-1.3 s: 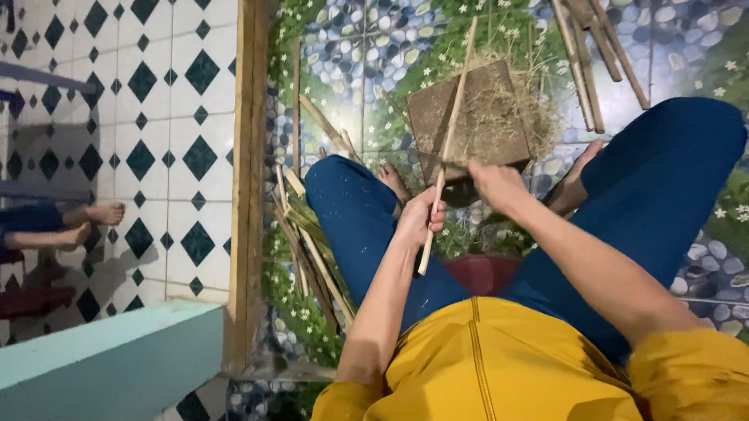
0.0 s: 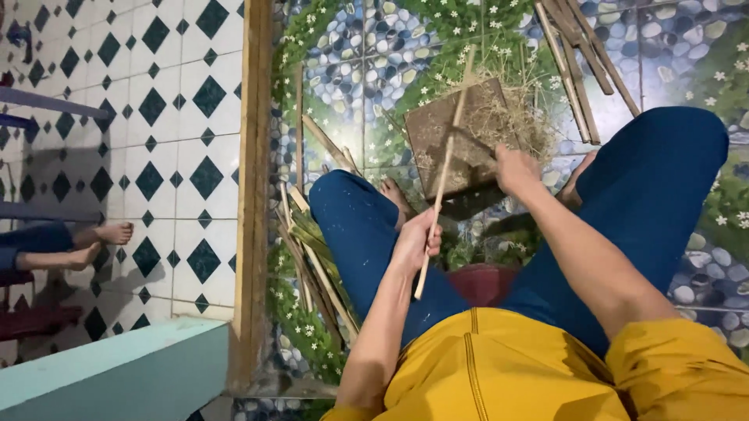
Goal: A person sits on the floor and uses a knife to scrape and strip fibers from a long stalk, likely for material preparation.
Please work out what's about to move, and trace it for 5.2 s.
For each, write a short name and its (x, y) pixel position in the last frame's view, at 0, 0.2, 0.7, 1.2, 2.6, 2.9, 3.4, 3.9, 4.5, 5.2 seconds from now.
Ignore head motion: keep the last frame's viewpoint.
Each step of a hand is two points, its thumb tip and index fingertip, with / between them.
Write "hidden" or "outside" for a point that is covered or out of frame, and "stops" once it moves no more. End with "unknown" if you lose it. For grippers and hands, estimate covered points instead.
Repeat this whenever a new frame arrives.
long pale bamboo strip: (445, 173) (449, 190) (441, 210) (421, 216) (420, 246) (418, 259) (422, 230) stops
dark-bladed knife: (482, 146) (469, 138) (455, 152) (462, 181) (462, 147) (498, 121) (453, 193) (460, 166) (467, 160) (449, 203)
left hand: (431, 211)/(438, 208) (442, 229)/(446, 228) (439, 178)/(455, 188) (427, 186)/(433, 185) (427, 217)/(435, 210) (425, 228)/(436, 223) (430, 198)/(443, 203) (432, 202)/(441, 201) (435, 209)/(445, 206) (431, 213)/(438, 207)
right hand: (501, 173)/(501, 165) (459, 161)/(471, 175) (442, 183)/(448, 185) (477, 200)/(481, 195) (485, 162)/(479, 153) (513, 145)/(513, 141) (479, 205)/(472, 196) (477, 188)/(477, 181) (483, 182)/(484, 172) (474, 218)/(469, 205)

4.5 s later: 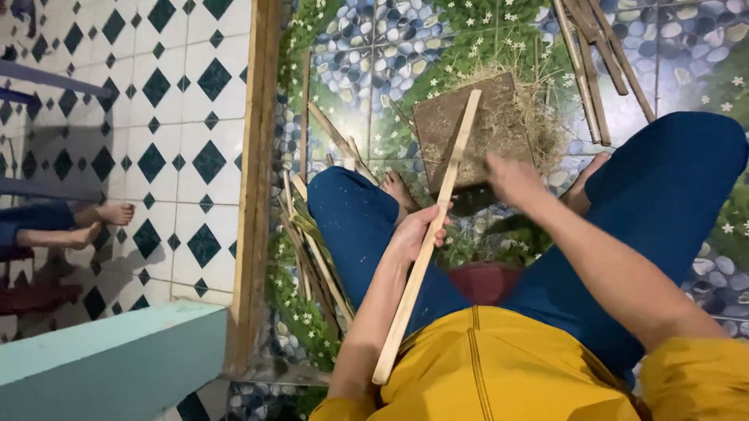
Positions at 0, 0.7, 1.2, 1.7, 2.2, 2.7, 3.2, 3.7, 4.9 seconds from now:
long pale bamboo strip: (429, 236) (429, 231) (428, 236) (427, 235) (427, 237) (428, 233) (420, 246) (423, 267) (428, 262)
dark-bladed knife: (474, 159) (454, 201) (460, 191) (459, 194) (459, 198) (468, 179) (493, 135) (495, 146) (482, 134)
left hand: (440, 207)/(449, 205) (436, 211)/(442, 205) (435, 205)/(445, 199) (434, 205)/(443, 198) (434, 205)/(443, 200) (436, 202)/(445, 193) (434, 211)/(442, 200) (433, 243)/(443, 231) (432, 240)/(436, 226)
right hand: (490, 182)/(491, 172) (479, 218)/(474, 204) (470, 190)/(479, 205) (477, 214)/(473, 203) (482, 217)/(477, 205) (481, 193)/(482, 188) (510, 158)/(509, 146) (501, 164)/(502, 155) (497, 155)/(509, 157)

